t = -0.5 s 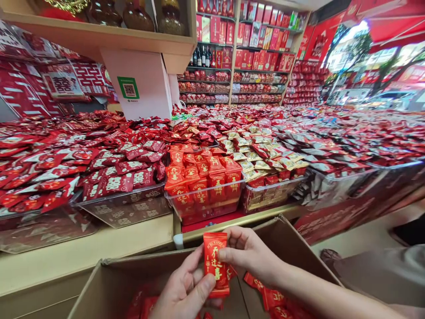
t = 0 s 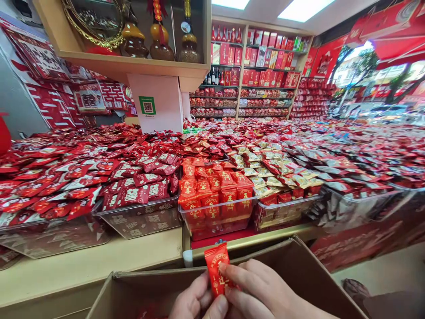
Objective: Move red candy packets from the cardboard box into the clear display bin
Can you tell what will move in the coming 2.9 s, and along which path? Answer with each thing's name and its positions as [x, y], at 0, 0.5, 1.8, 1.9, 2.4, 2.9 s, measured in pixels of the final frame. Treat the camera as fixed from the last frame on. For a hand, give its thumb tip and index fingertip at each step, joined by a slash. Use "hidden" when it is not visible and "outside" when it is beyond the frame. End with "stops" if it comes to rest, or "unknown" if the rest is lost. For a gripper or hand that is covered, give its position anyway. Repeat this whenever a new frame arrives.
red candy packet with gold characters: [218, 269] [212, 188] hidden hidden hidden hidden
right hand: [233, 300]/[222, 293] [222, 197]/[218, 199] [207, 191]/[210, 193] [206, 191]/[209, 192] [210, 189]/[212, 192] [195, 196]/[197, 196]

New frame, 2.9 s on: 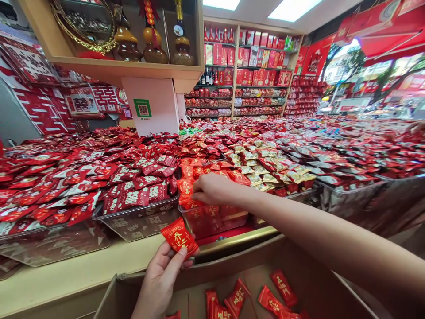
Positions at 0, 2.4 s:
left hand: [185, 246]/[186, 237] [207, 266]/[209, 260]
right hand: [194, 196]/[196, 197] [240, 315]/[231, 300]

